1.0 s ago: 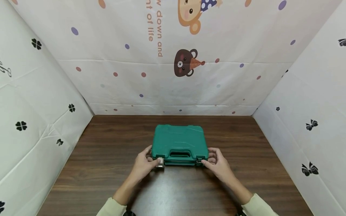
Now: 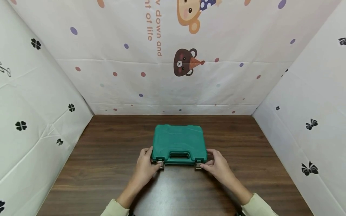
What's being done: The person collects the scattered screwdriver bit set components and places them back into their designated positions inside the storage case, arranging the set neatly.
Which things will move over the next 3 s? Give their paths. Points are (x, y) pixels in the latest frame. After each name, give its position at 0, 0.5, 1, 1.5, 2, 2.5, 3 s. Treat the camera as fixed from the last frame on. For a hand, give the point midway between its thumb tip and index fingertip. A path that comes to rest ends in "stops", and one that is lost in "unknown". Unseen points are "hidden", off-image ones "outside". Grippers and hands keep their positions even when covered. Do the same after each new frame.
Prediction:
left hand: (157, 156) (157, 158) (157, 159) (163, 158) stops

